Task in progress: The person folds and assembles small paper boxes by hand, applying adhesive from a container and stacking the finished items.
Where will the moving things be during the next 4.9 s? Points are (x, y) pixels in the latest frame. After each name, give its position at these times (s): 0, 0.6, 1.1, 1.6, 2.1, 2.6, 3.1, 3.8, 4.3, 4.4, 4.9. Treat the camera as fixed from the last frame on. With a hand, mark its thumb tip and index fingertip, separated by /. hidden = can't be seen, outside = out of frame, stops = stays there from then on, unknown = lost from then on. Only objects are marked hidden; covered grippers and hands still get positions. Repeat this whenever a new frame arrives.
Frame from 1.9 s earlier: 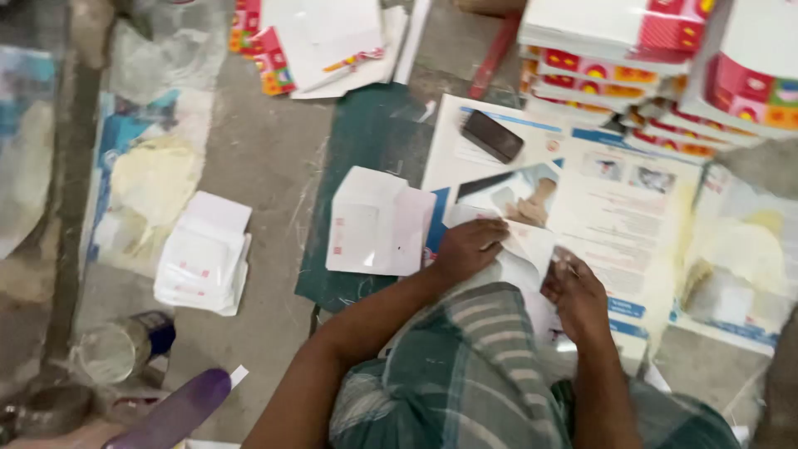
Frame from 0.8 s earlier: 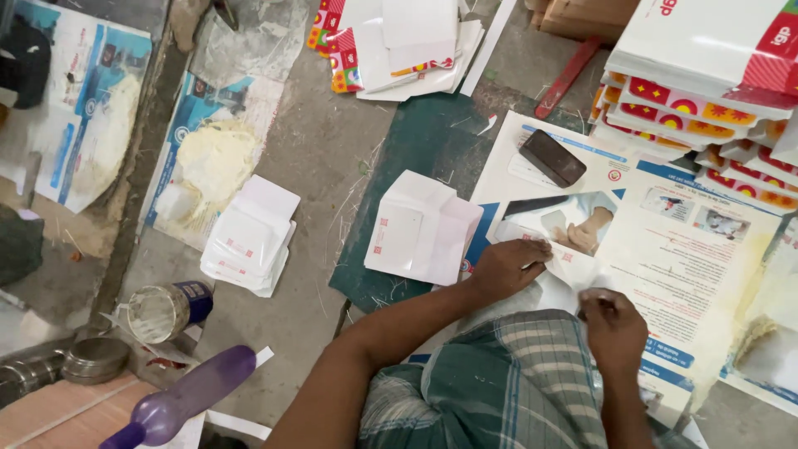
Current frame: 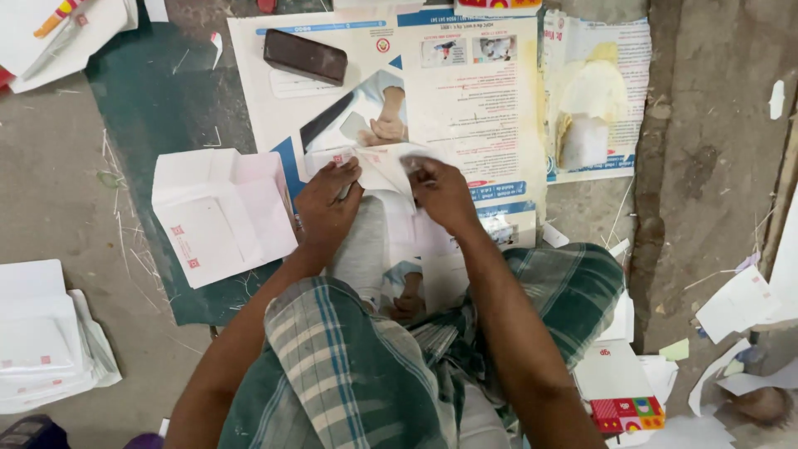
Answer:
stack of white paper envelope blanks: (393, 193) (389, 191) (391, 190) (386, 193) (389, 190) (392, 203) (420, 206) (441, 171) (449, 154) (447, 152) (412, 168)
left hand: (359, 184)/(357, 171) (360, 184)/(356, 172) (357, 178)/(353, 167) (358, 182)/(354, 172) (353, 182)/(349, 171) (396, 196)/(415, 176) (415, 192)/(405, 119) (421, 186)/(434, 170) (434, 175)/(441, 158) (428, 181)/(436, 161) (211, 194)/(194, 188)
right hand: (409, 179)/(411, 161) (406, 181)/(408, 170) (415, 179)/(415, 161) (407, 179)/(406, 165) (402, 182)/(407, 165) (401, 193)/(403, 163) (420, 227)/(469, 177) (449, 112)/(468, 93) (458, 114)/(481, 91) (459, 107)/(483, 84) (308, 175)/(314, 130)

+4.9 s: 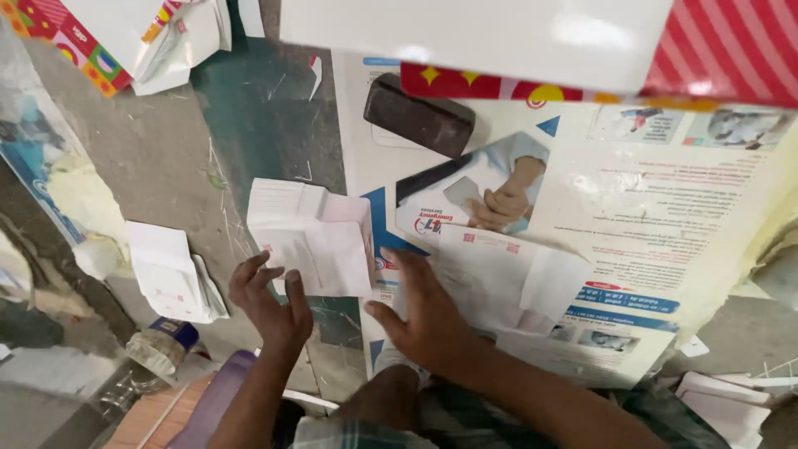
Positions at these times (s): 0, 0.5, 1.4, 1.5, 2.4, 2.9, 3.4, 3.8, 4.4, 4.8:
stack of white and pink paper envelope blanks: (309, 239) (313, 220) (442, 306) (441, 300) (463, 304) (471, 341) (479, 272) (477, 299) (481, 283) (483, 286)
left hand: (292, 272)/(278, 267) (312, 265)/(304, 250) (397, 326)/(411, 297) (422, 305)/(427, 278) (406, 352)/(425, 310) (401, 361)/(411, 321) (423, 246)/(445, 224) (424, 309)/(447, 303) (429, 311)/(451, 305) (446, 327)/(452, 301)
right hand: (371, 308)/(389, 251) (344, 240)/(363, 218) (475, 374)/(480, 349) (466, 386)/(479, 358) (520, 382)/(536, 332) outside/(524, 434) (473, 346)/(488, 356) (547, 333)/(549, 307) (527, 306)/(535, 293) (531, 312)/(541, 294)

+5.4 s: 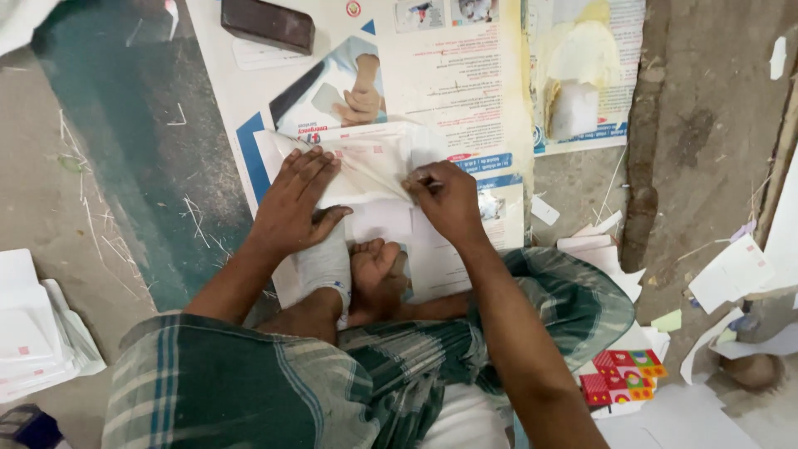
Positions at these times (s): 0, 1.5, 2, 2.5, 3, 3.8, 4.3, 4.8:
right hand: (413, 177)/(415, 160) (403, 180)/(407, 163) (403, 171)/(402, 151) (393, 175)/(398, 162) (397, 170)/(394, 157) (391, 173)/(394, 159) (400, 171)/(400, 143) (389, 174)/(389, 161)

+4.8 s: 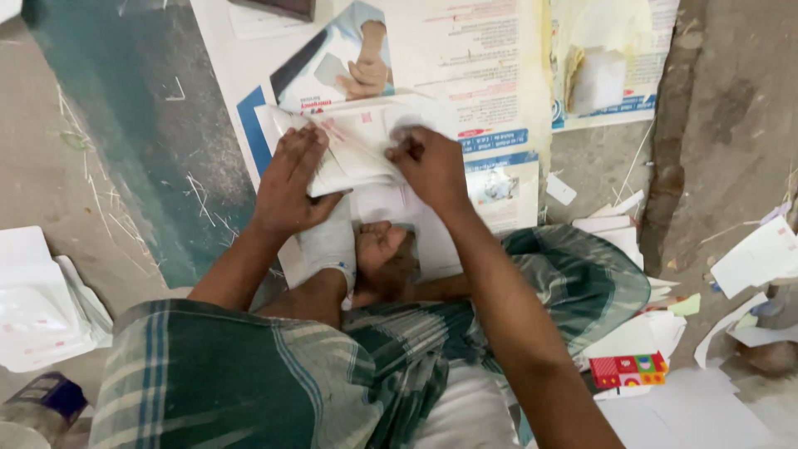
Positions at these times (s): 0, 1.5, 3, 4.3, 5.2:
stack of white and pink paper envelope blanks: (362, 152) (368, 151) (359, 147) (354, 154) (346, 160)
left hand: (343, 190)/(327, 141) (331, 167)/(339, 133) (320, 147)/(316, 128) (308, 139)/(309, 131) (313, 147)/(303, 133)
right hand: (397, 148)/(396, 134) (392, 127)/(399, 107) (388, 144)/(395, 123) (379, 146)/(382, 131) (379, 154)/(377, 136)

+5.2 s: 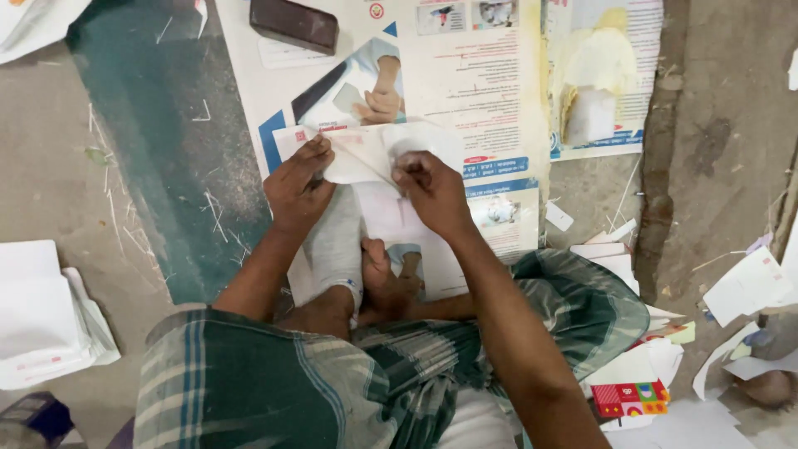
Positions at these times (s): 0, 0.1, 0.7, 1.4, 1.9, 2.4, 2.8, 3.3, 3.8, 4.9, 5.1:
stack of white and pink paper envelope blanks: (367, 175) (368, 175) (365, 168) (370, 158) (374, 143) (376, 156) (367, 163) (367, 185) (372, 172) (364, 153) (370, 158)
left hand: (335, 162)/(328, 148) (335, 172)/(331, 157) (326, 155)/(325, 143) (331, 155)/(323, 135) (345, 167)/(338, 151) (335, 160)/(333, 142) (327, 173)/(323, 156) (334, 180)/(329, 165) (331, 169)/(326, 153) (328, 166)/(321, 143) (335, 162)/(321, 143)
right hand: (398, 170)/(396, 153) (393, 171)/(394, 162) (391, 159)/(393, 142) (393, 154)/(394, 138) (377, 119)/(372, 95) (399, 155)/(407, 138) (399, 139)/(393, 101) (382, 168)/(393, 135) (399, 157)/(400, 140) (397, 137)/(400, 127) (402, 142)/(405, 125)

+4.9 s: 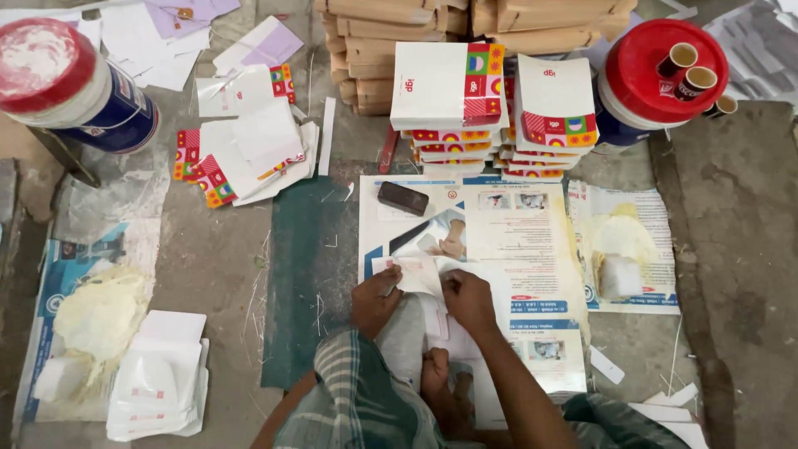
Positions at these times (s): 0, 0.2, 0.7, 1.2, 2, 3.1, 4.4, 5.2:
stack of white and pink paper envelope blanks: (424, 289) (428, 293) (424, 300) (421, 291) (416, 297) (421, 302) (431, 313) (440, 319)
left hand: (399, 293)/(398, 277) (405, 291)/(399, 276) (399, 294)/(398, 277) (396, 293)/(396, 279) (391, 294)/(390, 283) (390, 296)/(390, 289) (421, 302)/(429, 278) (433, 325)/(425, 281)
right hand: (448, 283)/(451, 277) (451, 286)/(454, 276) (443, 293)/(441, 273) (438, 292)/(443, 284) (435, 287)/(436, 274) (437, 297)/(444, 266) (434, 310)/(439, 281) (460, 305)/(468, 270)

